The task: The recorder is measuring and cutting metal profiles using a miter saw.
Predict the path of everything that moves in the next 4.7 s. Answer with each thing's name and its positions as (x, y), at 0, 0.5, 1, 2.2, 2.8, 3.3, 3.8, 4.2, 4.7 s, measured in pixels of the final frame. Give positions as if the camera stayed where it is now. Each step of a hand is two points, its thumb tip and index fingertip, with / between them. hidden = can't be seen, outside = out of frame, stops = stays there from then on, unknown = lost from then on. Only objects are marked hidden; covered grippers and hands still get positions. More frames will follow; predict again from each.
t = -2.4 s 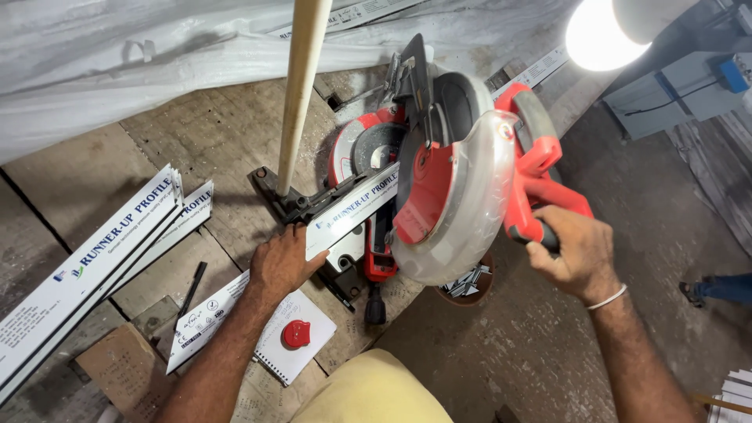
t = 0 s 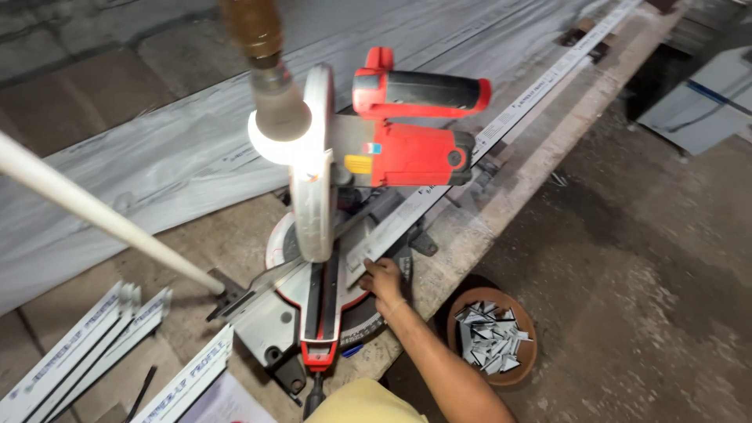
short white mitered profile: hidden hidden hidden outside (214, 400) stops
long white printed profile: (517, 108) (530, 113) (543, 93) (434, 180) stops
black marker pen with blue end: hidden hidden hidden hidden hidden hidden (277, 395) (308, 422) (248, 415)
right hand: (368, 258)/(370, 261) (434, 206)/(433, 208) (447, 188)/(449, 188) (259, 397)/(235, 373) (303, 406)/(289, 382) (304, 409)/(289, 390) outside/(272, 406) outside/(280, 418) outside

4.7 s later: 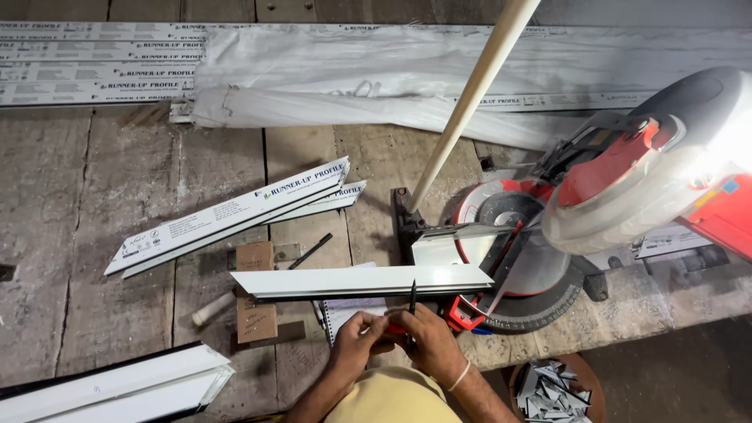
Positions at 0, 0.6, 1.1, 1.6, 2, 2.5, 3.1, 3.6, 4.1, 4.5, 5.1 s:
red tape measure: (394, 330) (513, 255) (519, 246) (524, 254) (518, 263) (510, 264) stops
black marker pen with blue end: (412, 313) (517, 248) (528, 239) hidden hidden hidden (500, 292) (500, 289) (499, 289) (498, 289) (502, 295)
left hand: (382, 319)/(384, 324) (219, 261)/(217, 259) (232, 261)/(236, 267) (402, 273)/(400, 240) (436, 287)/(435, 251) (498, 264)/(491, 265) stops
right hand: (398, 337)/(393, 316) (513, 278)/(503, 251) (512, 270)/(509, 241) (515, 279)/(513, 246) (524, 279)/(510, 252) (525, 281)/(514, 254) (496, 278)/(498, 274) (492, 272)/(499, 272) (491, 273)/(498, 273) (491, 273)/(498, 273) (493, 280)/(498, 281)

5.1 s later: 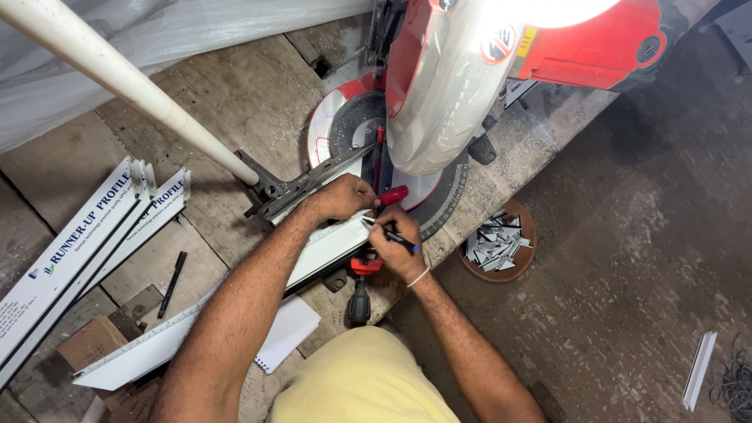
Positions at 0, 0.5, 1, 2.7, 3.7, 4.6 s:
red and silver miter saw head: (488, 65) (488, 65) (488, 65) hidden (440, 149) (441, 158)
short white mitered profile: (226, 305) (229, 306) (228, 306) (280, 211) (276, 221) (278, 225)
red tape measure: (394, 195) (380, 297) (294, 328) (294, 301) stops
black marker pen with blue end: (392, 236) (399, 299) (304, 320) (310, 286) stops
left hand: (376, 201)/(373, 204) (360, 303)/(356, 281) (214, 346)/(191, 336) (305, 218)/(270, 233) (301, 223)/(270, 233) (303, 228)/(272, 237)
right hand: (375, 228)/(381, 225) (381, 300)/(376, 280) (294, 340)/(293, 323) unknown

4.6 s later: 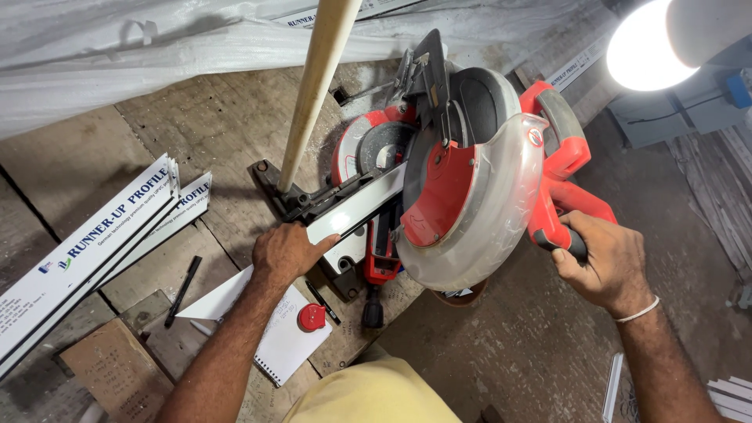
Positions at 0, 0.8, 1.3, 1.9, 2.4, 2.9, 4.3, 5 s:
red and silver miter saw head: (493, 188) (485, 197) (477, 198) (458, 212) (539, 137) (507, 115) stops
short white mitered profile: (300, 239) (299, 239) (300, 234) (300, 234) (269, 262) (224, 306) (193, 318) (193, 318)
red tape measure: (311, 317) (311, 317) (311, 317) (311, 317) (311, 317) (311, 317) (315, 331) (357, 347)
left hand: (334, 242)/(296, 250) (335, 241)/(296, 249) (335, 239)/(296, 245) (337, 237)/(298, 241) (311, 264)/(276, 266) (260, 309)/(222, 305) (320, 347)/(317, 318) (335, 350)/(342, 352)
right hand: (551, 252)/(560, 228) (534, 264)/(547, 241) (520, 271)/(534, 248) (478, 286)/(499, 264) (616, 142)/(687, 112) (421, 192)/(438, 170) (435, 337)/(435, 327) (373, 371)/(361, 354)

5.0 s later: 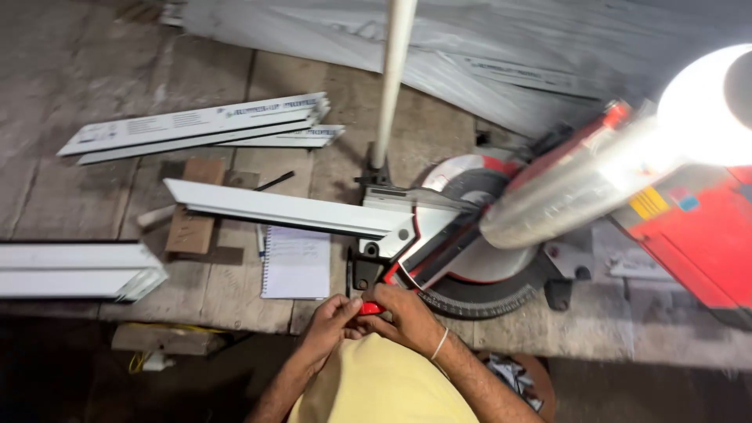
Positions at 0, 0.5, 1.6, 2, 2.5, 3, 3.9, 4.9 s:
red tape measure: (370, 308) hidden hidden hidden hidden hidden hidden (478, 227)
left hand: (355, 300)/(359, 310) (167, 189)/(171, 201) (179, 180)/(177, 188) (182, 178)/(177, 183) (173, 176)/(170, 184) (182, 178)/(181, 186) (198, 177)/(194, 186) (329, 236)/(331, 208)
right hand: (365, 320)/(367, 300) (484, 248)/(479, 230) (480, 222)/(476, 213) (485, 226)/(480, 214) (490, 240)/(488, 227) (434, 215)/(428, 203) (485, 253)/(483, 239) (502, 263)/(503, 247)

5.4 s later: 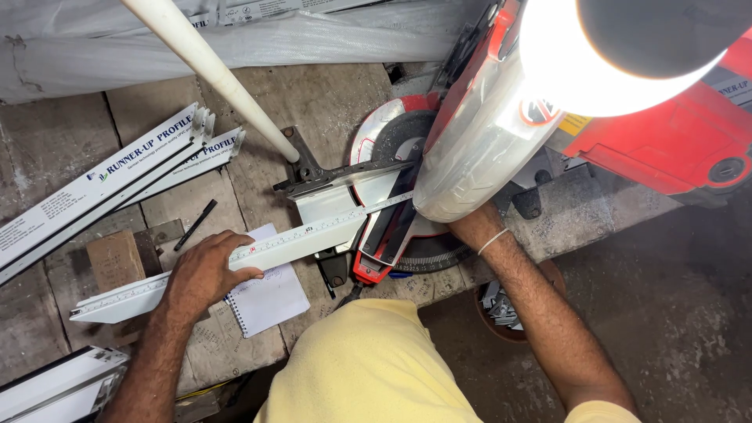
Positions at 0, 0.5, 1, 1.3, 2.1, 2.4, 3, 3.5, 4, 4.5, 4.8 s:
short white mitered profile: (221, 268) (222, 271) (235, 263) (235, 263) (235, 257) (225, 249) (220, 246) (308, 317) (302, 305) (318, 314) (265, 316)
red tape measure: (418, 194) (419, 200) (332, 297) (257, 331) (224, 335) stops
black marker pen with blue end: (327, 277) (327, 277) (327, 277) (323, 275) (314, 268) (312, 260) (276, 316) (344, 337) (392, 338) (407, 334) (392, 315)
left hand: (260, 279)/(250, 245) (260, 283)/(249, 247) (247, 329)/(221, 277) (212, 349)/(182, 327) (206, 271)/(219, 265) (197, 260)/(208, 259) (186, 254)/(202, 253) (284, 316)/(299, 302) (275, 309)/(296, 286) (291, 319)/(320, 303) (221, 317)/(253, 298)
right hand: (451, 198)/(445, 178) (446, 202)/(439, 180) (348, 303)/(335, 282) (276, 335)/(267, 309) (306, 295)/(299, 271) (298, 277)/(303, 258) (272, 329)/(264, 303) (310, 346)/(305, 315) (340, 336)/(338, 327) (355, 331)/(357, 323) (347, 313)/(349, 306)

